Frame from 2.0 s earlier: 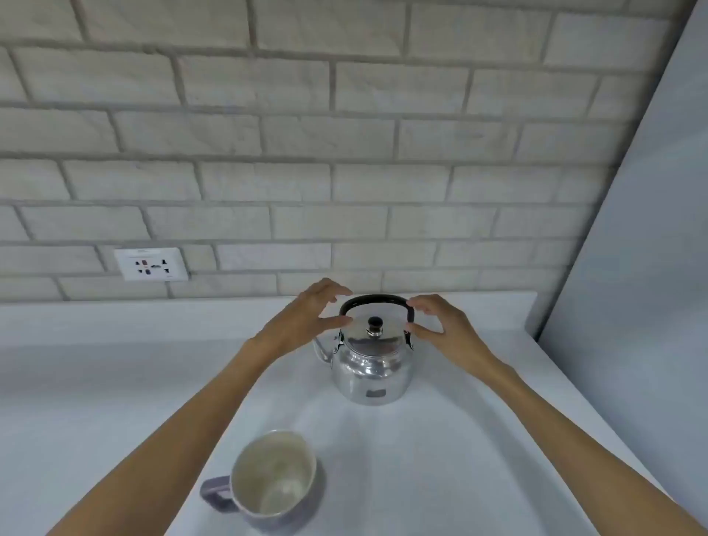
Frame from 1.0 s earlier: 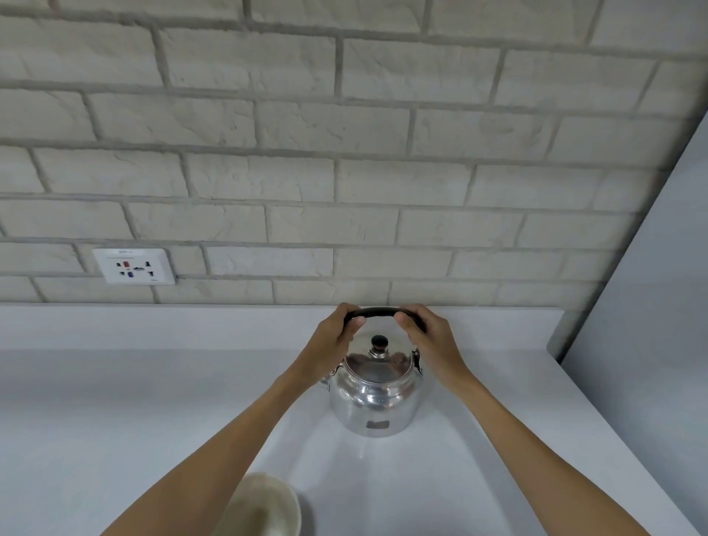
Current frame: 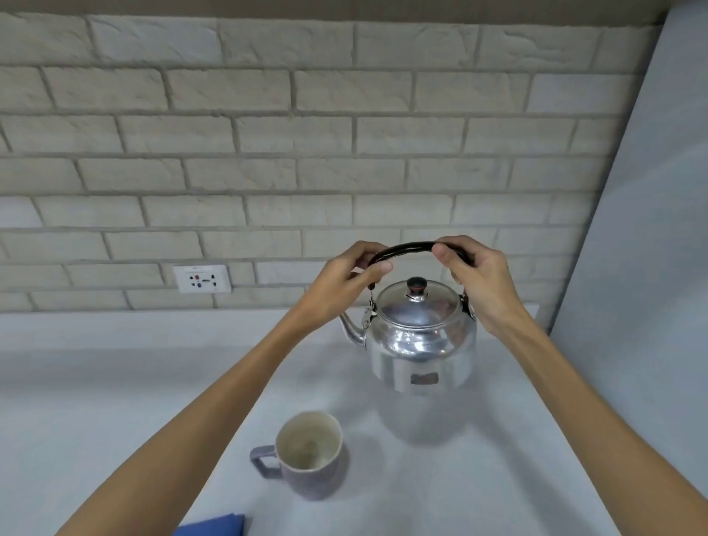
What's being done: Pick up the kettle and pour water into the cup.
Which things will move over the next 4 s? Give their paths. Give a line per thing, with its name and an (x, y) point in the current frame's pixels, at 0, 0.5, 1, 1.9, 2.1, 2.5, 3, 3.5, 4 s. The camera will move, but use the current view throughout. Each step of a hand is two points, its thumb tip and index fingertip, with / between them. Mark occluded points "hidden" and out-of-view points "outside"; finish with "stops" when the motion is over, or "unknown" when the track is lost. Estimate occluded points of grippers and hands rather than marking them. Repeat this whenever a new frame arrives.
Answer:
silver kettle with black handle: (420, 341) (418, 430) (423, 446) (438, 432) (439, 432) (441, 425) (443, 418) (445, 414) (445, 412)
left hand: (389, 263)/(389, 255) (318, 448)/(317, 376) (319, 494)/(312, 411) (320, 488)/(312, 410) stops
right hand: (434, 247)/(430, 244) (413, 328)/(410, 325) (393, 359)/(391, 355) (394, 350)/(392, 344) (393, 349)/(390, 343) (390, 345)/(388, 337) (385, 343)/(385, 338) (380, 345)/(380, 332) (377, 342)/(379, 330)

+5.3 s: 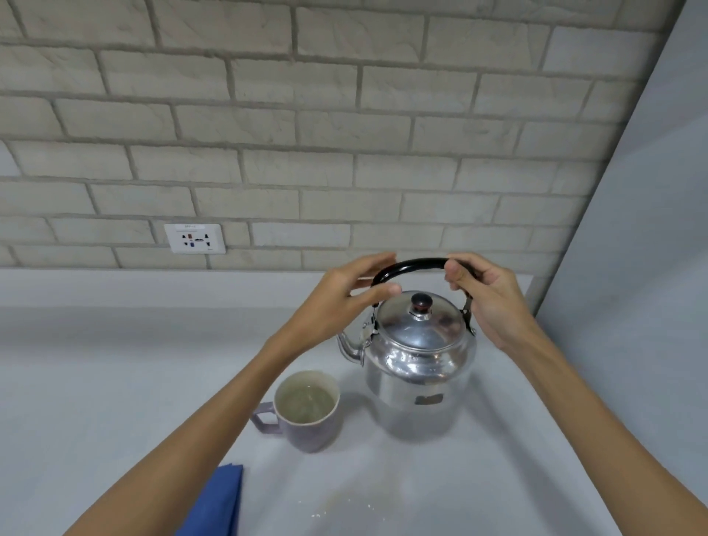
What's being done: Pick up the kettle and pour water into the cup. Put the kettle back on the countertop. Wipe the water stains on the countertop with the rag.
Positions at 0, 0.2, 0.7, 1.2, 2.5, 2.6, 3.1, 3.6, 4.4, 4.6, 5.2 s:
silver kettle with black handle: (419, 357) (411, 360) (387, 347) (380, 335) stops
folded blue rag: (217, 508) (217, 508) (217, 508) (217, 508) (217, 508) (217, 508) outside outside outside outside outside
left hand: (398, 286)/(398, 253) (395, 300)/(396, 272) (378, 293)/(382, 278) (369, 285)/(372, 272) (204, 527)/(204, 482) outside/(172, 508) outside outside outside/(246, 507) outside/(247, 497) outside/(246, 500)
right hand: (453, 262)/(439, 259) (437, 279)/(428, 274) (410, 287)/(406, 281) (396, 278)/(394, 273) (263, 479)/(262, 481) (228, 492)/(232, 481) (207, 479)/(223, 469) (284, 471)/(282, 474) outside outside/(334, 505) outside/(306, 519)

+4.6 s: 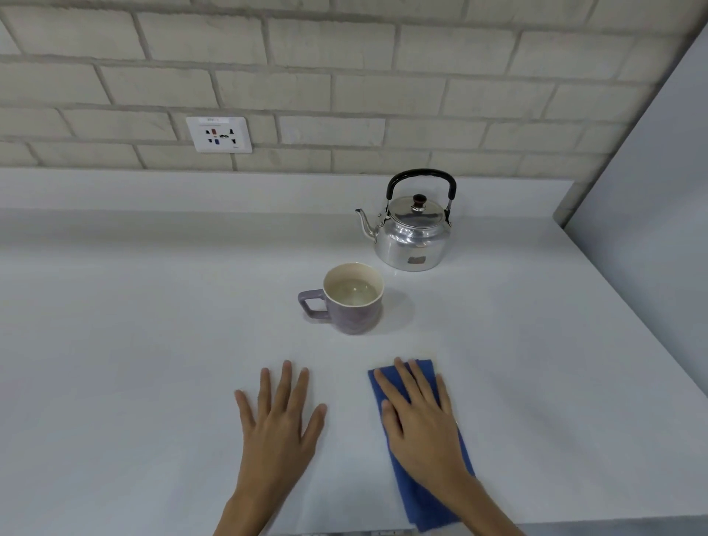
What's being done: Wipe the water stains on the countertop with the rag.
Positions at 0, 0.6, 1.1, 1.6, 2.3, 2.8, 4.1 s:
folded blue rag: (420, 442) (402, 436) (450, 382) (490, 446) (351, 428) (359, 428) (269, 410)
left hand: (321, 408)/(304, 365) (324, 410)/(303, 367) (333, 417)/(303, 370) (336, 419)/(304, 372) (304, 422)/(300, 407) (339, 482)/(327, 448) (282, 445)/(268, 413)
right hand: (389, 402)/(379, 374) (366, 414)/(356, 382) (421, 358)/(416, 329) (454, 416)/(440, 381) (322, 393)/(318, 362) (316, 372)/(312, 365) (259, 379)/(239, 348)

